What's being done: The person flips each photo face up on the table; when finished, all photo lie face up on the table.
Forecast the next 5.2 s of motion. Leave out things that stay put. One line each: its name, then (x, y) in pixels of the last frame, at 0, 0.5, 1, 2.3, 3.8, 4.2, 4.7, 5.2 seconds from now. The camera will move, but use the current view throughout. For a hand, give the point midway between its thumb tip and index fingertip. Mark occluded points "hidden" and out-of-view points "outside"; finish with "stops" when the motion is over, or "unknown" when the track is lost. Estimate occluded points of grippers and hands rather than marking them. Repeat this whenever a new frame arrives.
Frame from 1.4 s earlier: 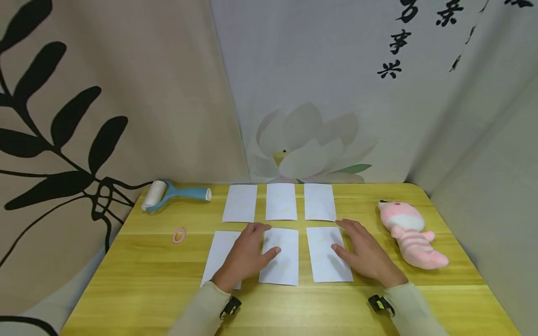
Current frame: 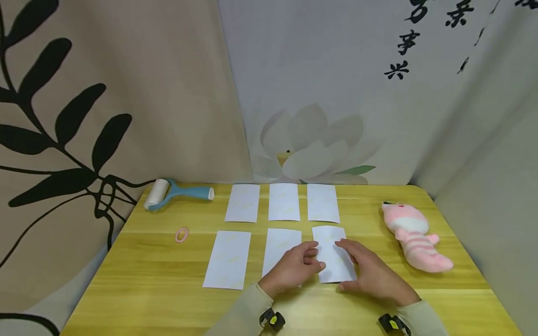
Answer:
family photo: (334, 254) (333, 254) (333, 252) (335, 239) (335, 255) (331, 258) stops
left hand: (317, 252) (315, 254) (321, 258) (343, 250) (310, 248) (306, 249) (306, 249) (299, 247)
right hand: (331, 263) (332, 263) (332, 264) (333, 238) (345, 241) (342, 245) (344, 251) (340, 247)

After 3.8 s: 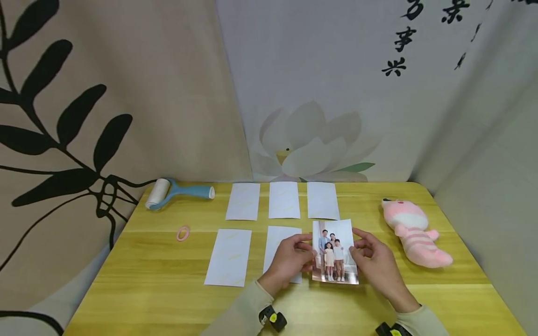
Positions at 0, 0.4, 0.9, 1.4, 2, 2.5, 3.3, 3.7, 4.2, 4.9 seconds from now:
left hand: (310, 245) (306, 246) (307, 246) (299, 244) (267, 238) (266, 238) (270, 239) (265, 242) (268, 249) (270, 238)
right hand: (345, 238) (342, 242) (344, 248) (340, 244) (309, 236) (293, 240) (283, 262) (283, 261) (284, 261) (277, 247)

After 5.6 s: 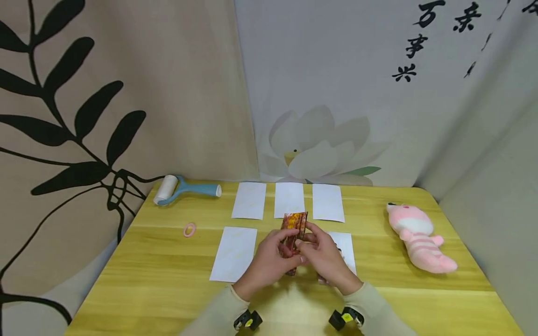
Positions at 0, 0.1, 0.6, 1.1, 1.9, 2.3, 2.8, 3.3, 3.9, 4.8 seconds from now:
dog photo: (293, 242) (293, 243) (293, 244) (291, 245) (291, 248) (292, 249) (290, 253) stops
left hand: (298, 243) (298, 244) (292, 242) (264, 239) (270, 242) (270, 245) (269, 249) (269, 248) (259, 246) (221, 239)
right hand: (294, 229) (295, 230) (297, 231) (299, 235) (303, 237) (304, 243) (303, 248) (304, 248) (289, 246) (252, 248)

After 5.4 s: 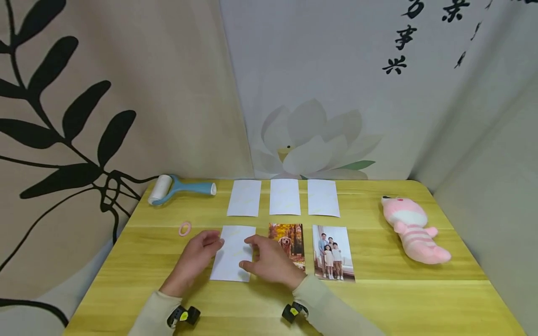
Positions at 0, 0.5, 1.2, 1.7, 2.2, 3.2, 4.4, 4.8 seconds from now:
family photo: (234, 253) (235, 252) (234, 252) (233, 251) (234, 249) (243, 247) (257, 245) (258, 245)
left hand: (217, 237) (219, 236) (216, 237) (215, 241) (218, 240) (233, 231) (260, 238) (260, 238)
right hand: (237, 252) (234, 262) (235, 263) (234, 263) (233, 264) (243, 242) (254, 233) (255, 233)

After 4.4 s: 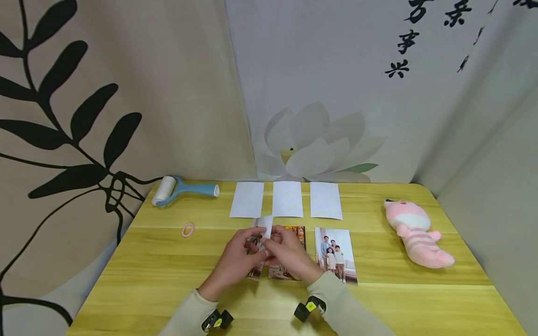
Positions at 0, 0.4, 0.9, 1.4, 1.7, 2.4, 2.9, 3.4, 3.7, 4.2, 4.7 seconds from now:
family photo: (260, 246) (260, 246) (257, 248) (257, 251) (254, 254) (241, 249) stops
left hand: (263, 240) (262, 239) (246, 236) (233, 237) (234, 242) (220, 240) (217, 239) (217, 240) (216, 240) (219, 236) (245, 229)
right hand: (256, 235) (257, 235) (260, 235) (263, 238) (263, 240) (257, 239) (254, 242) (253, 242) (253, 243) (256, 242) (270, 239)

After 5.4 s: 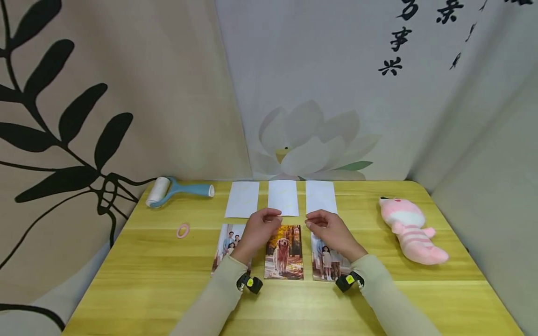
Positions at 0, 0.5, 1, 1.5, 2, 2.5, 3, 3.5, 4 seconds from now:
left hand: (277, 215) (296, 206) (301, 204) (302, 204) (307, 203) (309, 204) (308, 202) (314, 204) (320, 211)
right hand: (301, 220) (314, 208) (320, 209) (323, 207) (323, 206) (323, 206) (317, 200) (315, 196) (317, 202)

